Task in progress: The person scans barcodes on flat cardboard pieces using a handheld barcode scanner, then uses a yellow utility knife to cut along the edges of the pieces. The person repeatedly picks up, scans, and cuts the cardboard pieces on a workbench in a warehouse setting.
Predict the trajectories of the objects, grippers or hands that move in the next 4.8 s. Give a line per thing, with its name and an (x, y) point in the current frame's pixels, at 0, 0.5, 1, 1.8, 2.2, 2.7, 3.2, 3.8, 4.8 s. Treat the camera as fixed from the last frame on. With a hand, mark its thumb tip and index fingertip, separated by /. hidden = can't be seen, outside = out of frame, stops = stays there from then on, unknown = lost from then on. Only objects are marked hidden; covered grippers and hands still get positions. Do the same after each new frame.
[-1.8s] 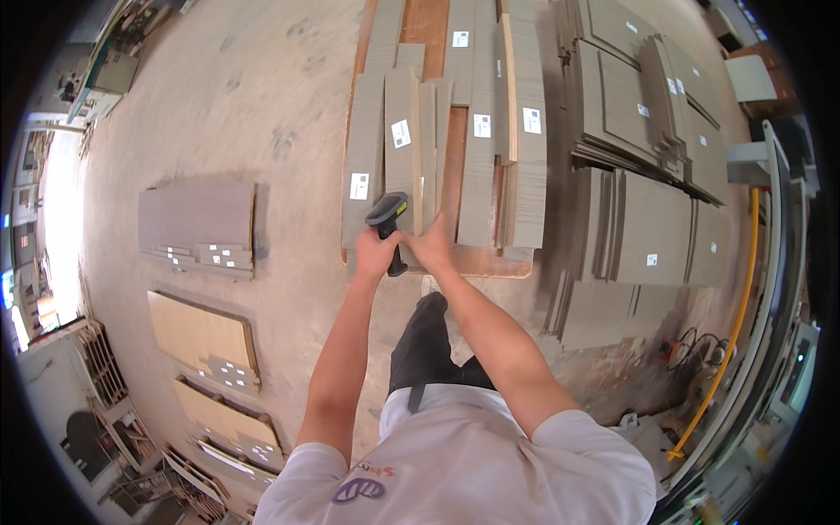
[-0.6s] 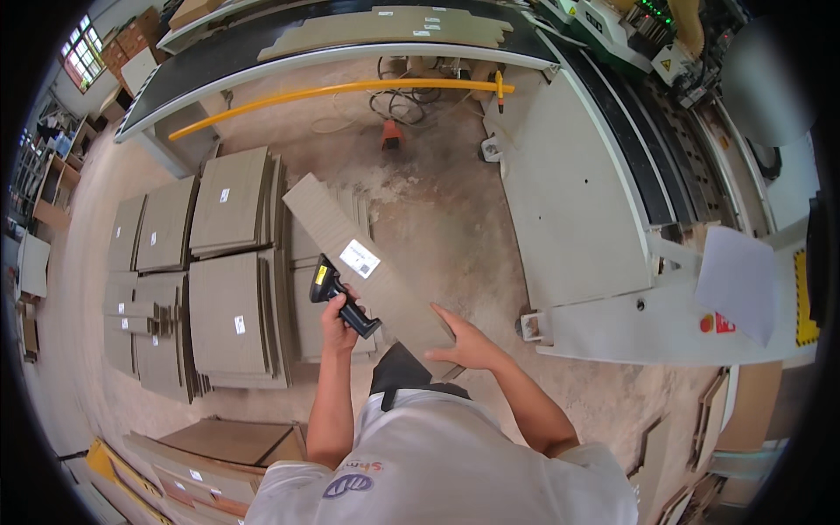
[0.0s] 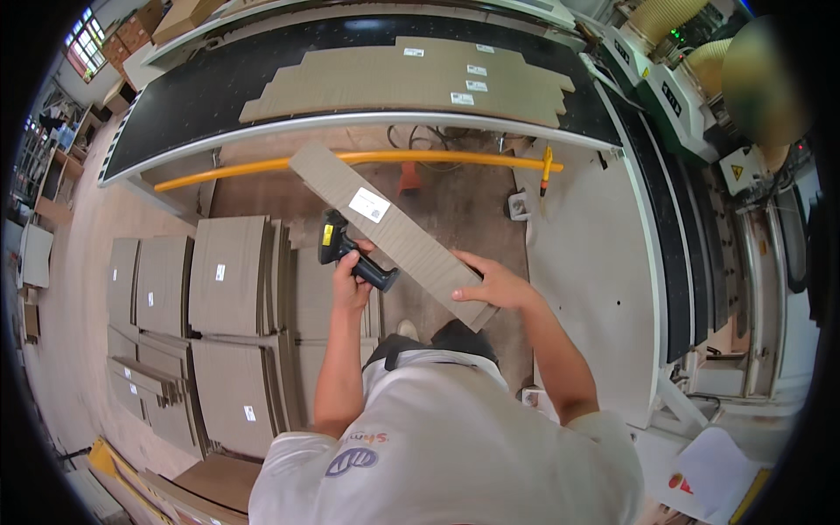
black handheld barcode scanner: (349, 249) (322, 183) (309, 181) (334, 143) (334, 126) (333, 125) (333, 122) (393, 36) (442, 35)
bunch of long grey-brown labelled panels: (387, 230) (358, 155) (341, 170) (363, 131) (358, 102) (363, 97) (371, 96) (388, 92) (388, 92)
yellow air blow gun: (546, 168) (546, 168) (546, 168) hidden hidden hidden hidden hidden (612, 195)
left hand: (352, 251)/(365, 247) (325, 183)/(332, 177) (312, 178)/(313, 173) (334, 139)/(345, 138) (338, 122)/(345, 124) (347, 123)/(344, 130) (342, 118)/(344, 128) (404, 35)/(399, 43) (450, 32)/(444, 41)
right hand: (454, 299)/(451, 255) (445, 178)/(420, 152) (423, 122)/(415, 93) (430, 102)/(414, 76) (440, 118)/(410, 87) (438, 118)/(409, 92) (442, 121)/(415, 94) (516, 97)/(521, 83) (609, 200)/(605, 203)

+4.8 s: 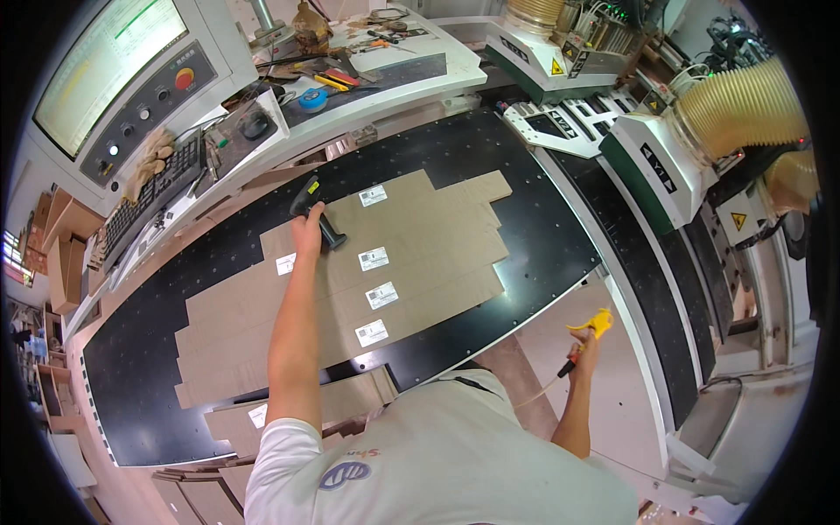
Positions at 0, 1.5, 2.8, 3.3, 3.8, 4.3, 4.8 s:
black handheld barcode scanner: (314, 210) (311, 210) (305, 241) (311, 242) (312, 243) (309, 261) (297, 287)
yellow air blow gun: (591, 328) (568, 285) hidden hidden hidden hidden hidden
narrow grey-brown panel with drilled holes: hidden hidden (474, 105) (412, 125) (386, 150) (335, 263) (339, 278)
short grey-brown labelled panel: (352, 210) (352, 210) (352, 210) (352, 210) (352, 210) (349, 207) (428, 129)
left hand: (320, 202)/(321, 213) (314, 200)/(314, 214) (309, 231)/(312, 238) (316, 233)/(321, 242) (326, 235)/(328, 243) (316, 257)/(321, 266) (303, 281)/(305, 286)
right hand: (589, 328)/(584, 328) (554, 291)/(548, 299) (573, 259)/(576, 254) (434, 137)/(431, 122) (441, 164)/(430, 145) (368, 213)/(354, 182) (428, 148)/(436, 141)

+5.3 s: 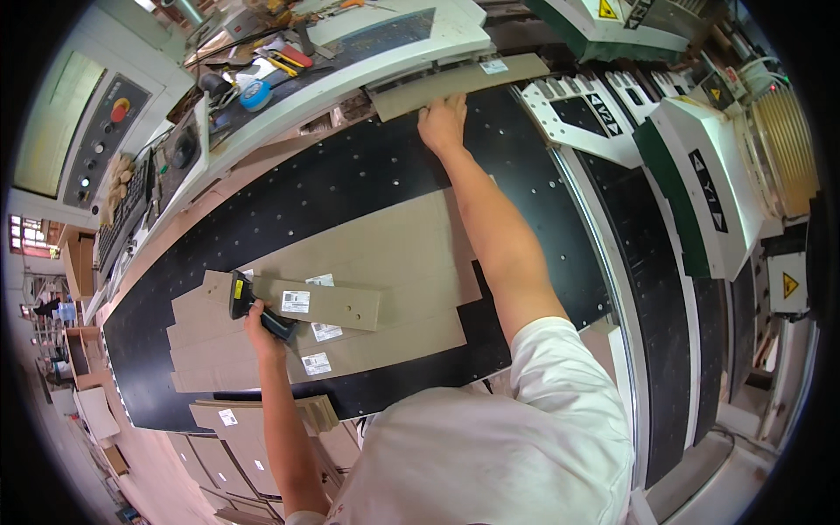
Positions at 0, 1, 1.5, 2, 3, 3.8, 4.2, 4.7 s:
black handheld barcode scanner: (252, 304) (245, 466) outside outside (637, 499) (687, 475) (701, 485) (697, 493)
narrow grey-brown panel with drilled holes: (294, 301) (280, 444) outside outside outside outside (654, 518) (648, 520)
left hand: (254, 300)/(265, 302) (254, 471)/(245, 454) outside outside (633, 504)/(635, 496) (684, 480)/(686, 474) (698, 489)/(700, 484) (693, 498)/(697, 493)
right hand: (421, 110)/(432, 103) (353, 201)/(348, 174) outside/(370, 523) (421, 523)/(404, 521) outside outside (653, 518)/(652, 517) (651, 515)/(646, 514)

